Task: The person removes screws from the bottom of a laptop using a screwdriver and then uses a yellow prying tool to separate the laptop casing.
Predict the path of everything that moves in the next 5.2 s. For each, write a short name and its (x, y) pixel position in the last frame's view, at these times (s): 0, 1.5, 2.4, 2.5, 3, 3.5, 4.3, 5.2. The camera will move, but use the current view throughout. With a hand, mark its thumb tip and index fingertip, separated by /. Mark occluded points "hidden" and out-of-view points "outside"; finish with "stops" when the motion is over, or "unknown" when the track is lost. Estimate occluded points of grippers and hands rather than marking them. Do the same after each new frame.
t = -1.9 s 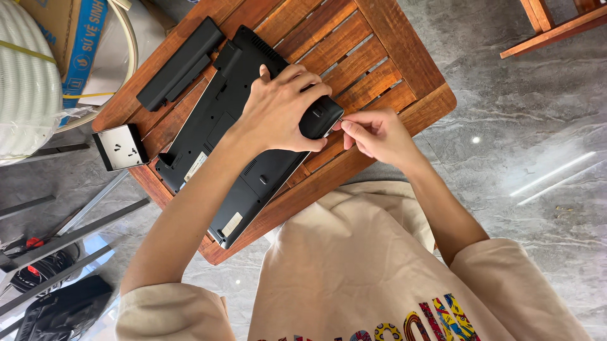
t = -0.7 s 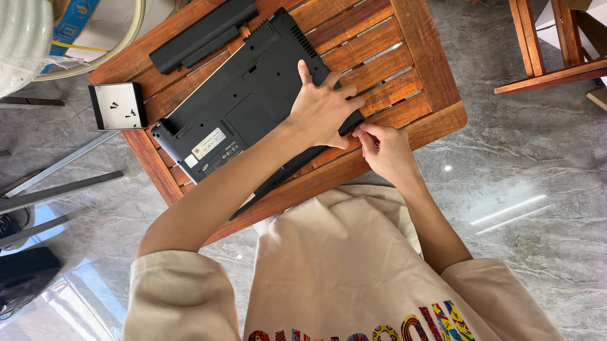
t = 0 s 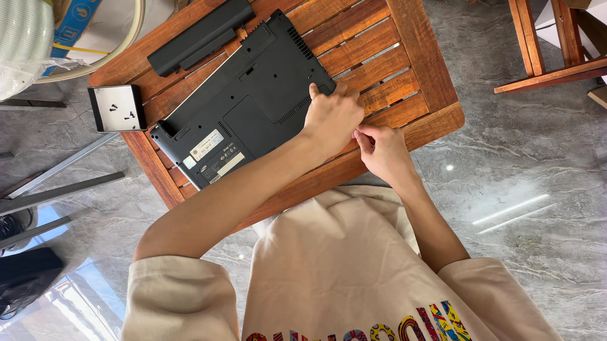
yellow and blue screwdriver: hidden hidden (357, 163) (357, 163) (352, 166) (343, 173) (354, 151) (348, 148)
left hand: (338, 134)/(349, 111) (359, 124)/(359, 117) (360, 115)/(354, 118) (362, 114)/(354, 117) (362, 118)/(355, 118) (362, 128)/(357, 122) (360, 99)/(351, 90) (356, 100)/(350, 95)
right hand: (357, 135)/(354, 143) (364, 137)/(368, 142) (342, 150)/(334, 145) (337, 152)/(333, 145) (335, 155)/(330, 156) (329, 166)/(321, 162) (340, 141)/(339, 140) (334, 136)/(331, 140)

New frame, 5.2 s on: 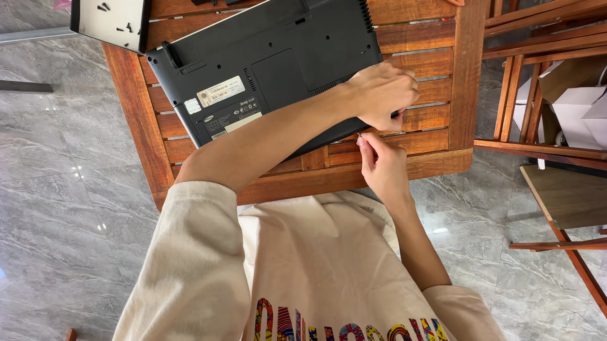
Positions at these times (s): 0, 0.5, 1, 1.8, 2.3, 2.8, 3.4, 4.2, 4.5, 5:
yellow and blue screwdriver: (373, 159) (369, 165) (367, 161) (371, 162) (356, 165) (361, 160) (336, 172) (346, 174) (357, 174) (358, 155)
left hand: (395, 114)/(389, 107) (391, 121)/(388, 114) (391, 122)/(388, 115) (389, 121)/(386, 116) (387, 120)/(385, 115) (389, 129)/(386, 122) (389, 124)/(377, 114) (400, 126)/(397, 119) (402, 122)/(398, 115) (402, 120)/(399, 113)
right hand: (363, 143)/(358, 145) (359, 150)/(352, 145) (356, 144)/(352, 144) (356, 153)/(353, 161) (344, 151)/(339, 160) (341, 152)/(342, 163) (329, 164)/(330, 180) (338, 163)/(330, 167) (355, 152)/(343, 151) (355, 137)/(348, 144)

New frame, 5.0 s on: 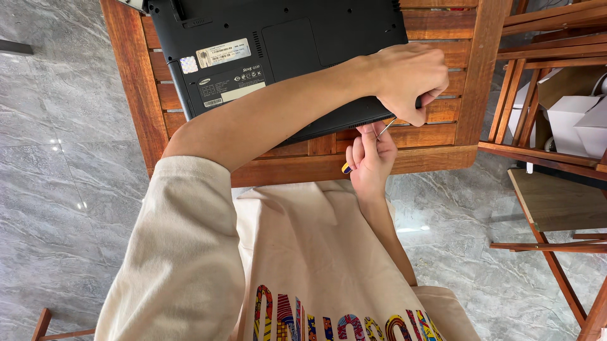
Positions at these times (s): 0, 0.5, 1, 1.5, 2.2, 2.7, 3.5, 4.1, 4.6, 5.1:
yellow and blue screwdriver: (368, 146) (368, 144) (365, 143) (366, 143) (361, 145) (360, 142) (358, 147) (339, 172) (344, 155) (342, 155)
left hand: (415, 113)/(413, 105) (417, 114)/(413, 108) (421, 112)/(415, 105) (410, 116)/(408, 108) (402, 121)/(401, 113) (328, 150)/(391, 93) (323, 128)/(362, 97) (336, 116)/(360, 96) (335, 117)/(359, 99) (310, 105)/(286, 41)
right hand: (366, 127)/(359, 134) (374, 125)/(360, 135) (380, 121)/(364, 139) (369, 118)/(361, 119) (357, 125)/(356, 127) (353, 122)/(368, 138) (354, 127)/(356, 115) (336, 145)/(324, 150) (333, 140)/(331, 158) (331, 138)/(323, 146)

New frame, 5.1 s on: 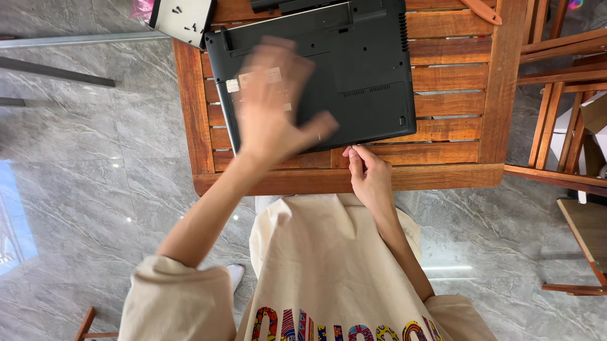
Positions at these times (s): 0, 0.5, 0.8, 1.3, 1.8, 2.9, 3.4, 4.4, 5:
black laptop: (315, 74) (334, 85) (360, 91) stops
yellow and blue screwdriver: (362, 168) (373, 176) (385, 184) (388, 185) (387, 186) (382, 191) (380, 188) (373, 189) (387, 190)
left hand: (331, 119)/(310, 67) (304, 104)/(243, 61) (329, 107)/(272, 60) (348, 178)/(338, 94) (327, 168)/(354, 109) stops
right hand: (351, 152)/(345, 159) (361, 160)/(354, 168) (376, 167)/(366, 173) (380, 168)/(369, 176) (379, 167)/(367, 174) (376, 167)/(363, 172) (371, 171)/(359, 166) (365, 175)/(355, 165) (380, 175)/(371, 164)

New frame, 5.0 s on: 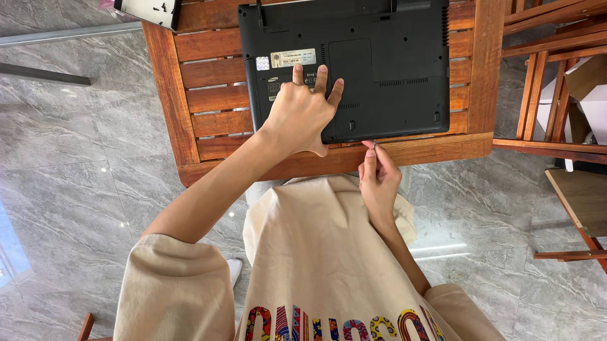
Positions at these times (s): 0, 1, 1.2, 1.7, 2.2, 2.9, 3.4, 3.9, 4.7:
yellow and blue screwdriver: (377, 167) (370, 167) (369, 169) (371, 164) (371, 166) (368, 167) (371, 167) (372, 169) (360, 174)
left hand: (317, 147)/(339, 86) (317, 146)/(340, 87) (318, 146)/(341, 86) (319, 145)/(342, 86) (323, 150)/(358, 83) (320, 151)/(359, 82) stops
right hand: (370, 152)/(359, 142) (361, 154)/(359, 138) (363, 151)/(360, 135) (367, 151)/(364, 140) (362, 150)/(361, 141) (365, 140)/(349, 144) (366, 142)/(356, 153) (366, 144)/(349, 143) (355, 155)/(351, 137)

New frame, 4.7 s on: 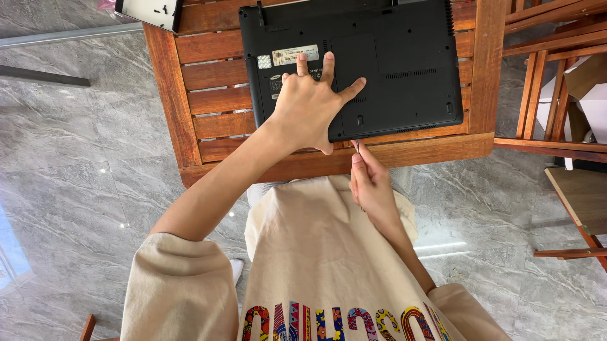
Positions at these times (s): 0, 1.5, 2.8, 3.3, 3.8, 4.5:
black laptop: (353, 61) (348, 61) (360, 66) (363, 64) stops
yellow and blue screwdriver: (360, 175) (343, 169) (359, 174) (355, 175) stops
left hand: (324, 152)/(362, 81) (320, 151)/(358, 83) (289, 147)/(308, 122) (296, 156)/(304, 118) stops
right hand: (355, 156)/(351, 138) (337, 151)/(337, 166) (356, 153)/(346, 140) (351, 160)/(343, 141) (352, 160)/(344, 138) (351, 157)/(335, 148)

